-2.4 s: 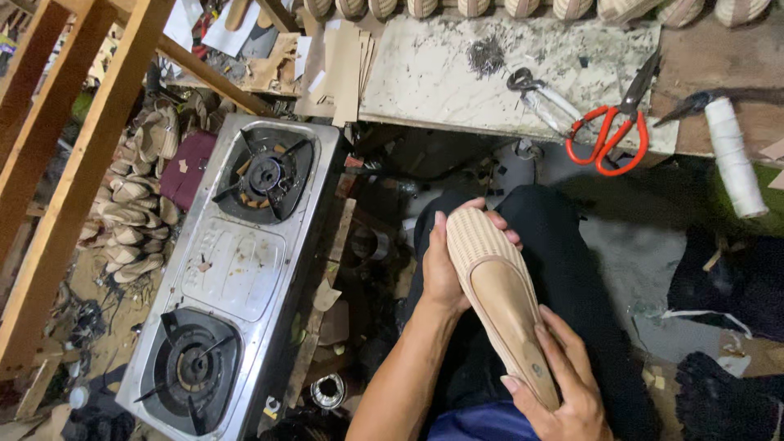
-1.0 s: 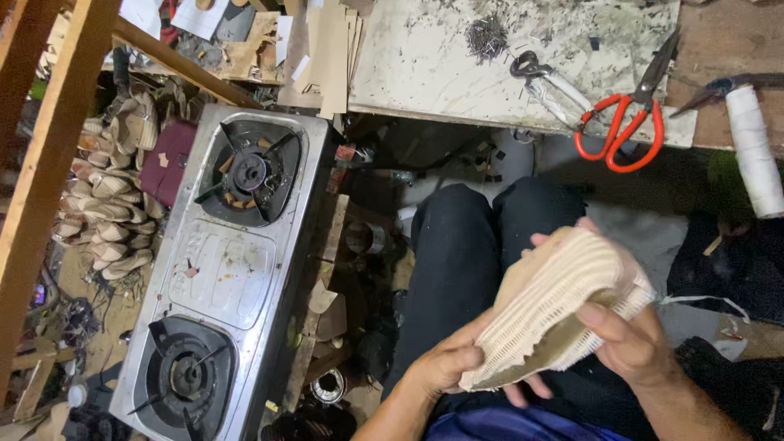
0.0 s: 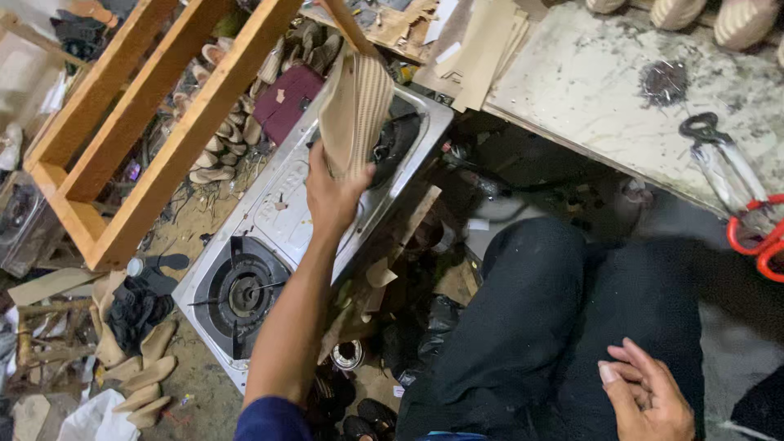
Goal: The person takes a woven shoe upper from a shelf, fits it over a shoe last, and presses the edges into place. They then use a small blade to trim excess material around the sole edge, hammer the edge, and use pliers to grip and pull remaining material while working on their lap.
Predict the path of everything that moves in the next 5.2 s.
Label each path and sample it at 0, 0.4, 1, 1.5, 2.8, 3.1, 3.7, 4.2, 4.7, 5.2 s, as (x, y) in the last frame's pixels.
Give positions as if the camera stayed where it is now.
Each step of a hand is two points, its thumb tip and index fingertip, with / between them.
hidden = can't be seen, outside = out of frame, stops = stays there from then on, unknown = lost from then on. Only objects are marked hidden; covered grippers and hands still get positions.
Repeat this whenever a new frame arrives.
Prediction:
beige woven shoe on a last: (356, 110) (341, 81) (412, 241) (559, 297) (605, 311) (606, 311) (610, 309) (612, 311) (617, 313) (610, 315)
pincers with white-wrapped handles: (723, 162) (723, 162) (723, 162) (723, 142) (577, 370) (596, 368) (625, 368) (672, 378) (689, 373) (574, 391)
left hand: (373, 168)/(327, 134) (360, 121)/(313, 77) (385, 304)/(383, 248) (528, 316)/(538, 270) (545, 351)/(577, 317) (563, 331)/(597, 312) (595, 342)/(632, 301) (603, 323)/(634, 290) (598, 318)/(633, 285) (544, 324)/(565, 296)
right hand: (608, 372)/(626, 346) (595, 364)/(612, 337) (715, 288)/(726, 272) (687, 172)/(696, 153) (590, 409)/(588, 351) (599, 396)/(597, 339) (637, 391)/(636, 343) (669, 401)/(673, 358) (665, 369)/(679, 367) (578, 401)/(563, 381)

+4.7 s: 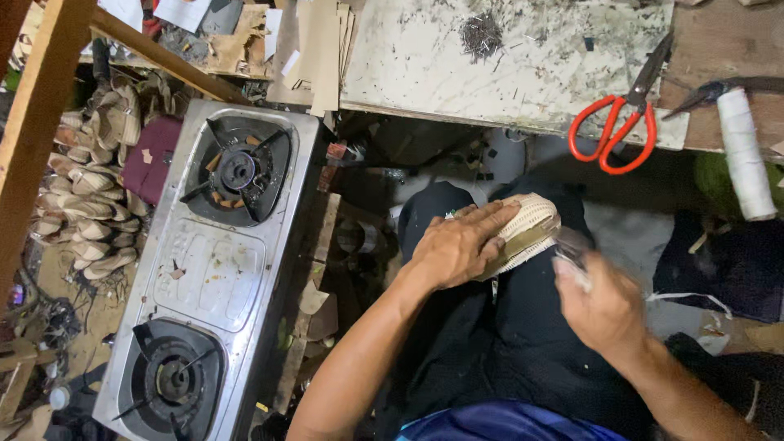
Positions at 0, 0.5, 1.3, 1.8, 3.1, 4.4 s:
pincers with white-wrapped handles: (573, 263) (508, 318) (499, 306) (512, 306) (551, 274) (496, 304)
left hand: (496, 247)/(512, 208) (451, 272)/(460, 240) (456, 281)/(464, 246) (463, 274)/(476, 234) (459, 281)/(474, 224) (442, 294)/(455, 246)
right hand: (555, 268)/(565, 261) (513, 325)/(498, 313) (511, 323)/(496, 281) (514, 315)/(512, 284) (530, 282)/(541, 272) (497, 313)/(491, 287)

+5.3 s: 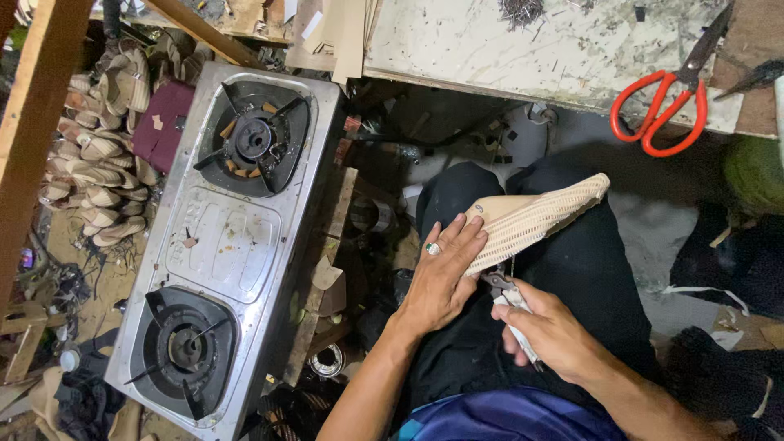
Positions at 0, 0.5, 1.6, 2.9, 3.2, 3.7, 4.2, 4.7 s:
beige woven shoe on a last: (527, 223) (529, 219) (533, 214) (537, 215) (536, 210) (547, 205) (547, 203) (533, 201)
pincers with white-wrapped handles: (513, 312) (525, 313) (538, 292) (569, 275) (567, 253) (576, 246) (581, 226) (584, 220)
left hand: (469, 278)/(484, 233) (461, 263)/(480, 221) (484, 267)/(504, 224) (506, 254)/(520, 210) (503, 239)/(517, 198) (512, 221)/(523, 188) (512, 218)/(522, 185) (466, 228)/(468, 198)
right hand: (502, 307)/(491, 299) (533, 314)/(524, 278) (536, 297)/(533, 278) (566, 281)/(556, 257) (572, 271)/(567, 236) (566, 254)/(580, 256) (578, 241)/(593, 237) (574, 234)/(585, 239)

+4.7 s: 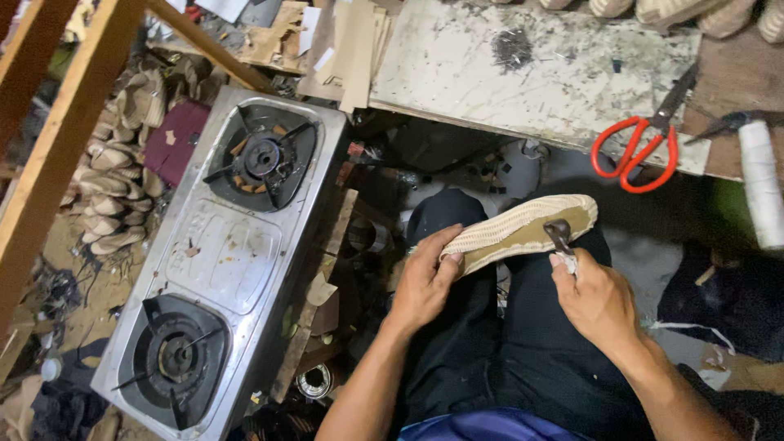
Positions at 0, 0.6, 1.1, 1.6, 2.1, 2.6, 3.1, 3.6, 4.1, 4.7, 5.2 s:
beige woven shoe on a last: (517, 233) (525, 246) (515, 240) (517, 234) (520, 237) (506, 326) (532, 333) (534, 333) (538, 336) (531, 335) (538, 340)
pincers with white-wrapped handles: (566, 254) (509, 311) (564, 320) (519, 280) (542, 260) (562, 312) (576, 314) (584, 312) (596, 315) (589, 330) (587, 314)
left hand: (455, 254)/(458, 227) (463, 291)/(477, 272) (450, 268)/(458, 261) (453, 264)/(461, 256) (453, 262)/(464, 255) (490, 289)/(490, 242) (541, 307)/(532, 232) (545, 304)/(554, 236) (555, 293)/(561, 236) (546, 296)/(551, 239) (555, 305)/(566, 242)
right hand: (556, 266)/(567, 271) (512, 326)/(508, 308) (515, 300)/(521, 291) (515, 291)/(526, 289) (542, 267)/(548, 265) (548, 315)/(551, 331) (576, 330)/(561, 289) (611, 336)/(575, 271) (591, 328)/(585, 286) (578, 341)/(582, 300) (602, 342)/(595, 281)

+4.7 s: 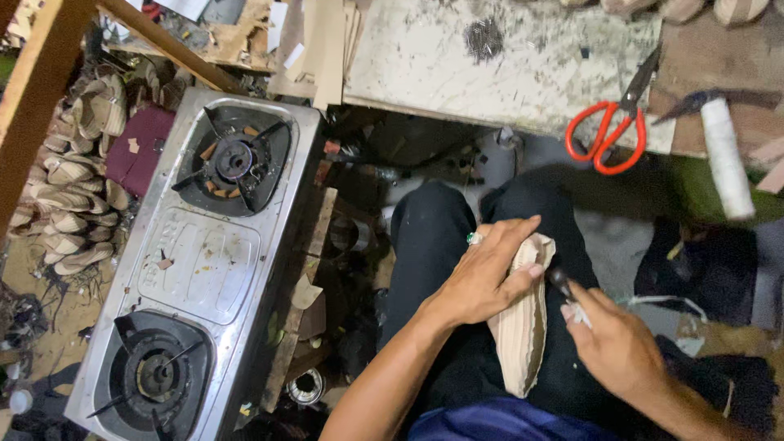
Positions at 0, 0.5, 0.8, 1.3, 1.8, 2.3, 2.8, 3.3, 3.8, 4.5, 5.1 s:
beige woven shoe on a last: (519, 316) (526, 320) (522, 322) (525, 325) (526, 326) stops
pincers with white-wrapped handles: (573, 306) (571, 291) (561, 298) (571, 300) (556, 318) (553, 319) (571, 310) (578, 287) (580, 307) (574, 303) (568, 314)
left hand: (531, 276)/(532, 220) (541, 284)/(547, 222) (532, 268)/(543, 230) (536, 280)/(548, 233) (522, 274)/(536, 249) (528, 263)/(532, 249) (533, 302)/(545, 235) (539, 300)/(554, 233) (538, 284)/(551, 244) (536, 286)/(552, 244) (520, 287)/(536, 251)
right hand: (564, 318)/(565, 278) (587, 316)/(576, 258) (568, 312)/(563, 260) (572, 325)/(571, 262) (558, 337)/(554, 275) (554, 334)/(551, 277) (579, 330)/(567, 268) (619, 306)/(570, 256) (603, 326)/(574, 266) (590, 322)/(576, 264) (566, 332)/(564, 272)

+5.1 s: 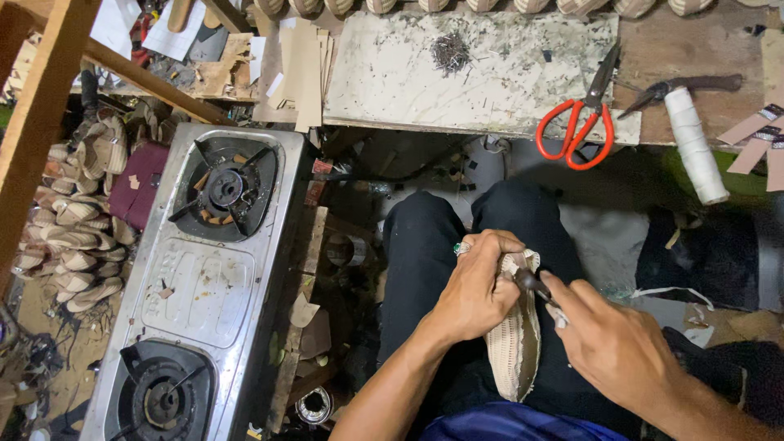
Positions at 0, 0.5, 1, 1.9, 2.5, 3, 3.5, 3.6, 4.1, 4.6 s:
beige woven shoe on a last: (513, 326) (509, 326) (506, 326) (499, 319) (501, 320) (470, 282) (441, 257) (442, 258) (443, 250) (444, 265)
pincers with white-wrapped handles: (551, 307) (552, 301) (542, 308) (575, 342) (559, 347) (506, 307) (489, 298) (493, 292) (473, 289) (476, 328)
left hand: (501, 284)/(513, 248) (500, 279)/(514, 252) (489, 279)/(505, 255) (464, 246)/(485, 242) (466, 240)/(486, 239) (429, 251)/(442, 240) (422, 274)/(426, 257) (426, 276)/(429, 259) (427, 264)/(424, 233) (416, 291)/(422, 263)
right hand: (551, 326)/(544, 267) (543, 312)/(536, 275) (534, 316)/(527, 279) (529, 322)/(530, 296) (524, 328)/(537, 298) (498, 312)/(502, 300) (491, 298)/(468, 297) (490, 297)/(473, 299) (477, 302)/(464, 249) (474, 331)/(460, 334)

